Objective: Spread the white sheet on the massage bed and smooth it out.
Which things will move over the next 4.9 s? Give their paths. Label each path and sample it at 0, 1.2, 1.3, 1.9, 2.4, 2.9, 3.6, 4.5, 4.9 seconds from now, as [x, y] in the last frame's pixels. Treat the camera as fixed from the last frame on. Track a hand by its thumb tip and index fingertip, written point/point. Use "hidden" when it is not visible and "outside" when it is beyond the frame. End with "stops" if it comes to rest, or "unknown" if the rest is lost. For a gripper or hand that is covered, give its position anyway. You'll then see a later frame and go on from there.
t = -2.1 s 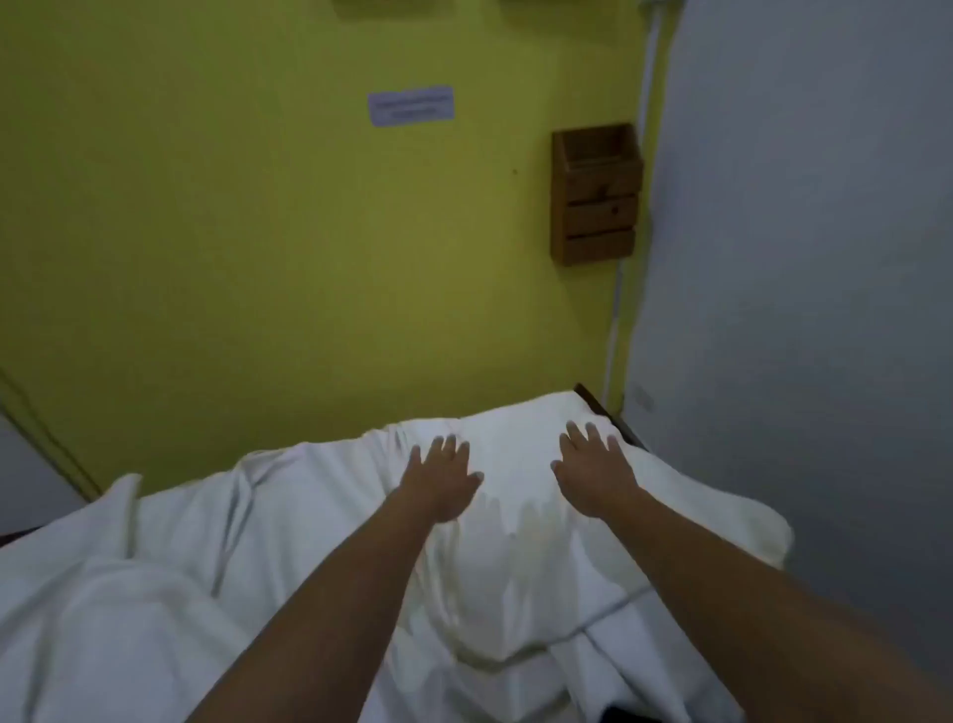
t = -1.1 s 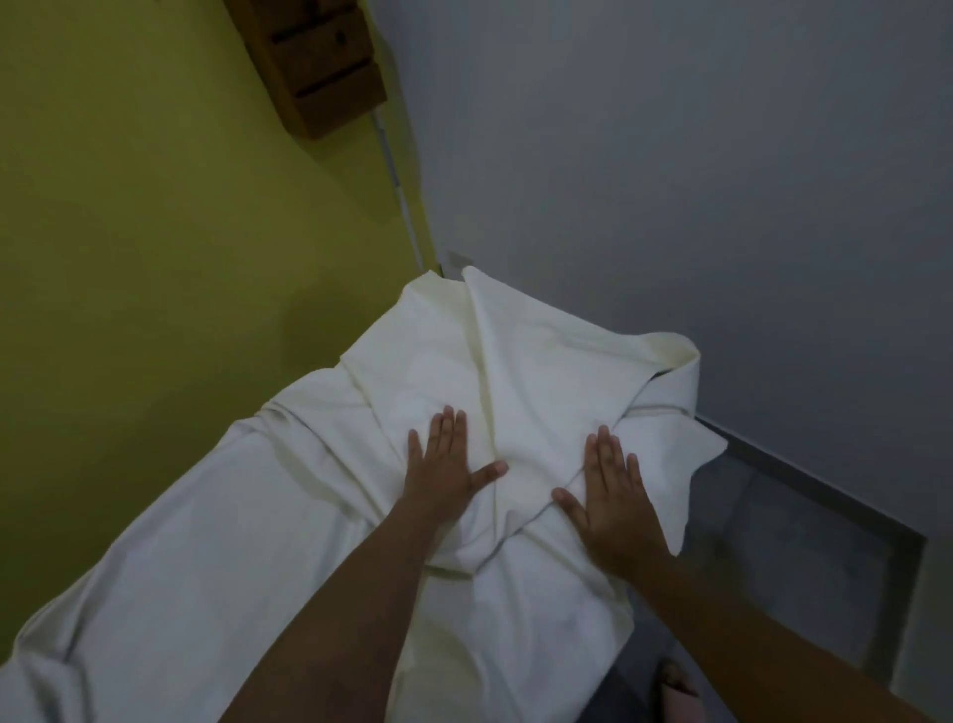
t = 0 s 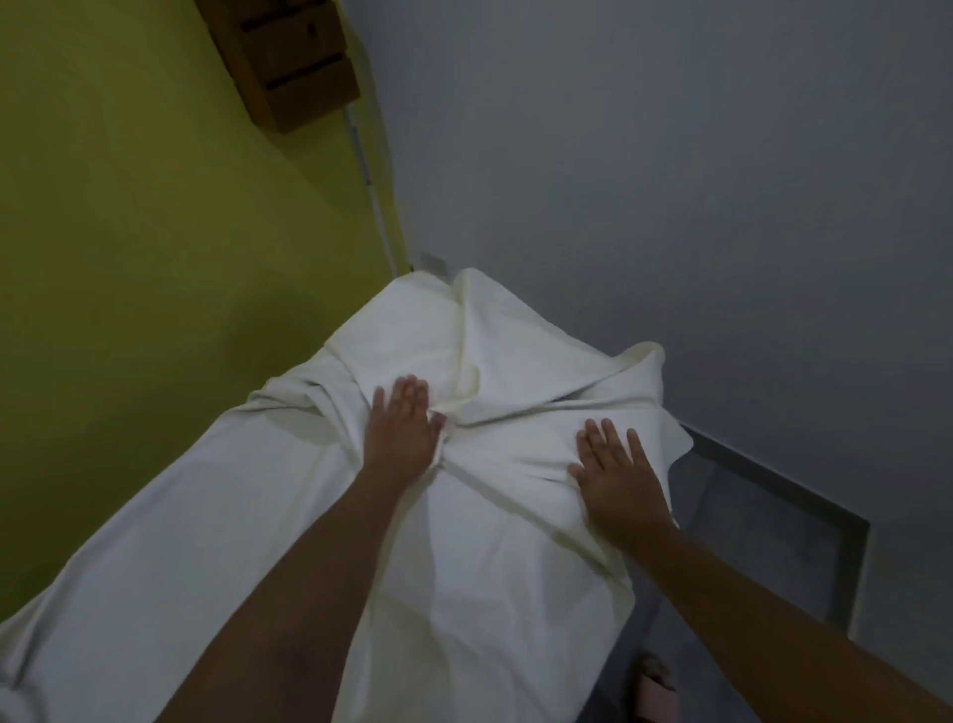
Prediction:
white sheet: [417, 522] [370, 459] [375, 454] [348, 528] [319, 535] [422, 504] [433, 516] [314, 614] [307, 639]
left hand: [435, 412]/[418, 379] [507, 373]/[485, 344] [512, 368]/[489, 340] [531, 421]/[507, 387] [490, 379]/[462, 348] [450, 309]/[418, 289] [445, 341]/[412, 326] [567, 486]/[518, 468] [589, 480]/[537, 469]
right hand: [576, 458]/[586, 441] [660, 376]/[674, 352] [668, 373]/[676, 348] [623, 390]/[613, 347] [553, 369]/[561, 340] [552, 360]/[568, 337] [576, 363]/[585, 349] [646, 414]/[631, 373] [677, 407]/[645, 376]

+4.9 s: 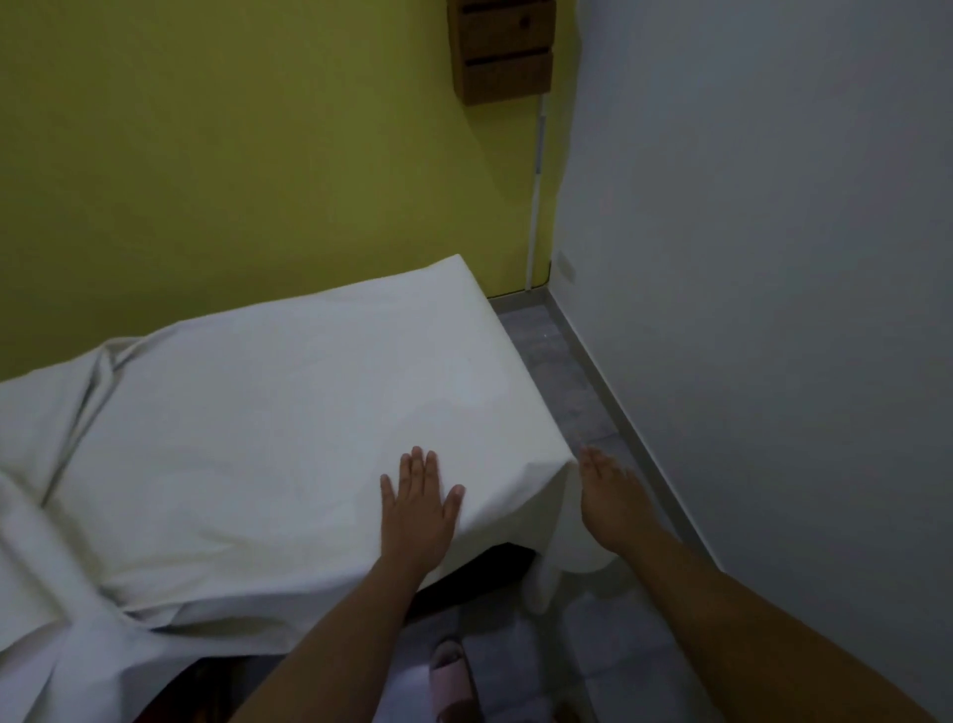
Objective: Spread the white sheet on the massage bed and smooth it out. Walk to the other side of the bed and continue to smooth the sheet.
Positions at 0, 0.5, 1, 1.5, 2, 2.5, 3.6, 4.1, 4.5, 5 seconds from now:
white sheet: [261, 470] [307, 438] [333, 433] [333, 433] [333, 433] [333, 433] [333, 433] [333, 433] [333, 433] outside
left hand: [454, 484]/[426, 450] [562, 398]/[542, 366] [585, 394]/[572, 364] [587, 359]/[564, 342] [535, 273]/[512, 263] [464, 217]/[440, 216] [203, 254]/[177, 269] [65, 280]/[36, 299] outside outside
right hand: [593, 488]/[588, 444] [648, 463]/[659, 456] [676, 411]/[680, 401] [646, 342]/[641, 335] [584, 258]/[581, 255] [508, 199]/[505, 198] [219, 210]/[209, 214] [82, 237]/[70, 244] outside outside

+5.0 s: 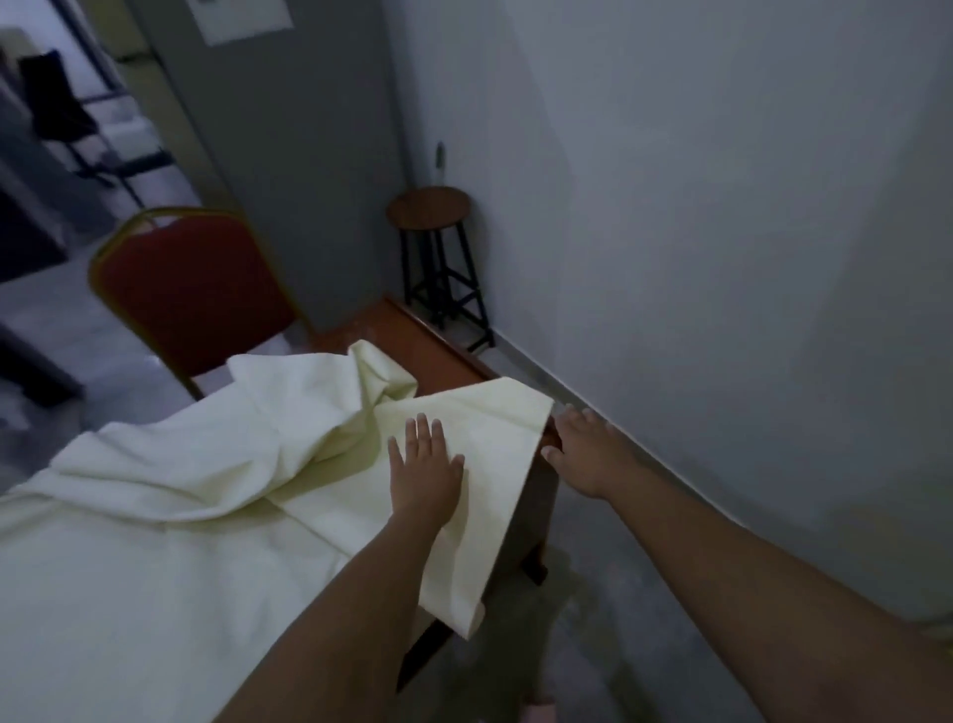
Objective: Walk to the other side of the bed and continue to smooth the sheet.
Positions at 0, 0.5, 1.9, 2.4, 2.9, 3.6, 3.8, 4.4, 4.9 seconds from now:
white sheet: [223, 522] [227, 547] [361, 464] [290, 448] [281, 436] [311, 402] [296, 404] [262, 427] [275, 406]
left hand: [455, 448]/[430, 414] [348, 429]/[303, 396] [377, 308]/[359, 287] [415, 369]/[375, 347] [401, 342]/[386, 325] [444, 290]/[428, 275] [421, 309]/[392, 287] [384, 326]/[365, 314] [427, 319]/[399, 296]
right hand: [544, 443]/[559, 409] [440, 436]/[433, 396] [499, 390]/[499, 361] [548, 402]/[540, 376] [484, 396]/[488, 369] [540, 381]/[541, 364] [496, 387]/[498, 353] [483, 388]/[484, 392] [536, 384]/[534, 369]

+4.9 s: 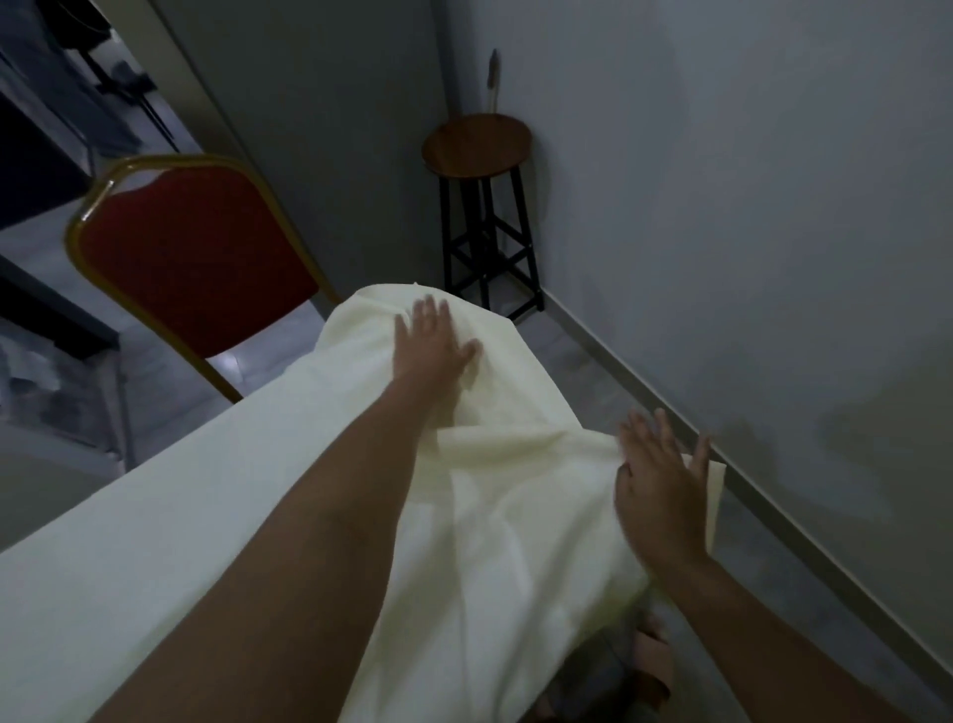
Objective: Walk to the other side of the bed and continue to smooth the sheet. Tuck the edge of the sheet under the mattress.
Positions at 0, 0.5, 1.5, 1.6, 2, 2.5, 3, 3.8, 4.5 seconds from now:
white sheet: [268, 477] [297, 470] [289, 448] [293, 449] [415, 486] [306, 500] [360, 513] [387, 500] [361, 453]
left hand: [472, 337]/[436, 300] [513, 343]/[487, 314] [480, 337]/[460, 305] [489, 332]/[469, 300] [460, 303]/[440, 274] [498, 344]/[470, 319] [512, 366]/[484, 343] [508, 350]/[472, 330] [438, 299]/[405, 305]
right hand: [629, 461]/[622, 427] [541, 455]/[561, 410] [574, 355]/[574, 340] [592, 339]/[595, 328] [529, 411]/[545, 378] [544, 447]/[554, 404] [579, 503]/[580, 439] [587, 466]/[564, 420] [474, 305]/[470, 316]

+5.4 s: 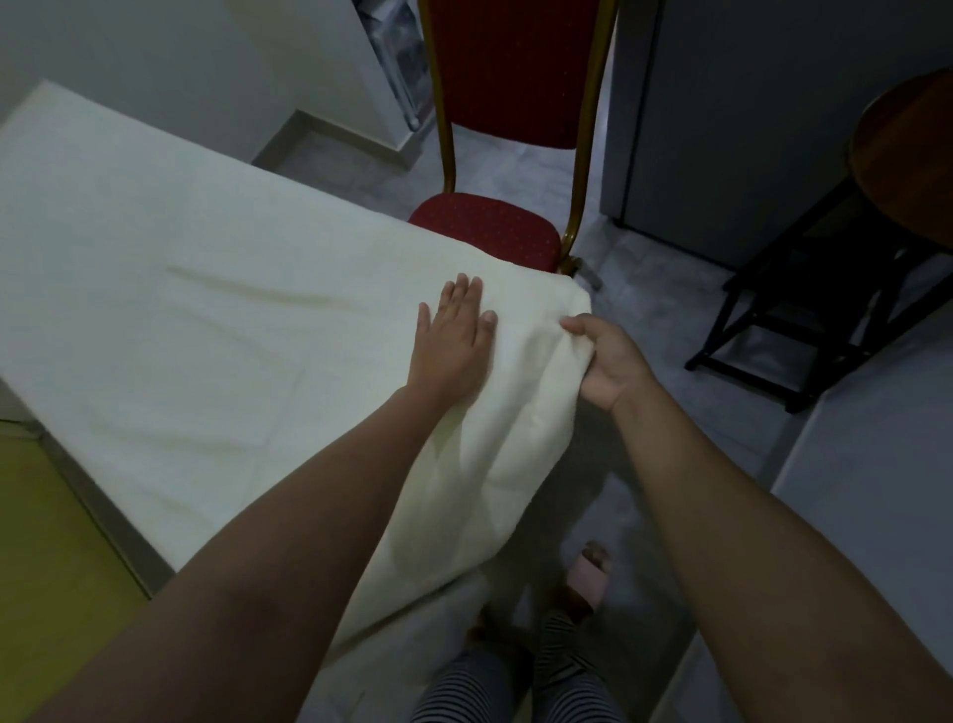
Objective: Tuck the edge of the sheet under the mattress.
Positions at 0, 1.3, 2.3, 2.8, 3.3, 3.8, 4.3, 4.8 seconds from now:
white sheet: [268, 358] [236, 349] [240, 342] [270, 321] [279, 317] [293, 306] [316, 298] [292, 313]
left hand: [485, 310]/[473, 276] [353, 374]/[318, 354] [441, 320]/[420, 291] [463, 264]/[435, 239] [483, 257]/[461, 236] [481, 258]/[480, 251] [484, 254]/[483, 250] [491, 254]/[497, 245]
right hand: [554, 328]/[546, 315] [526, 284]/[524, 290] [521, 282]/[519, 275] [516, 316]/[522, 295] [589, 290]/[587, 297] [535, 324]/[542, 320] [605, 304]/[600, 313] [532, 389]/[527, 381]

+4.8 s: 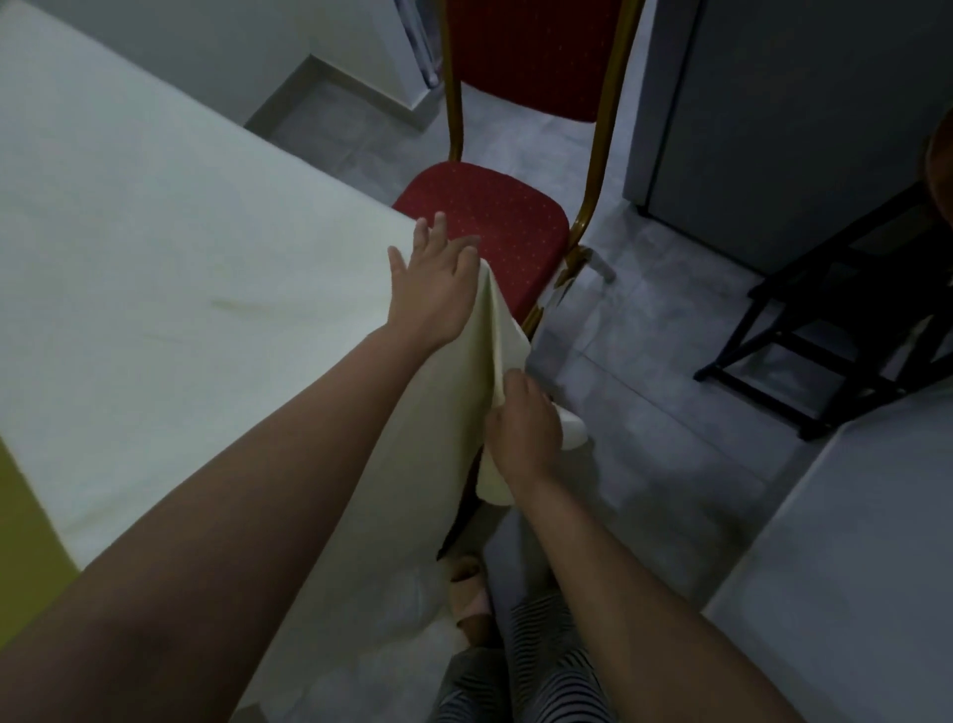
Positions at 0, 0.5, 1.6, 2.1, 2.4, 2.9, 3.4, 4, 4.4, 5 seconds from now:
white sheet: [216, 298] [191, 333] [219, 341] [208, 350] [199, 359] [183, 375] [143, 401] [35, 474] [61, 502] [110, 495]
left hand: [463, 246]/[476, 234] [457, 258]/[456, 230] [472, 269]/[469, 238] [469, 261]/[467, 231] unknown
right hand: [504, 405]/[500, 395] [492, 298]/[496, 273] [539, 358]/[538, 317] unknown

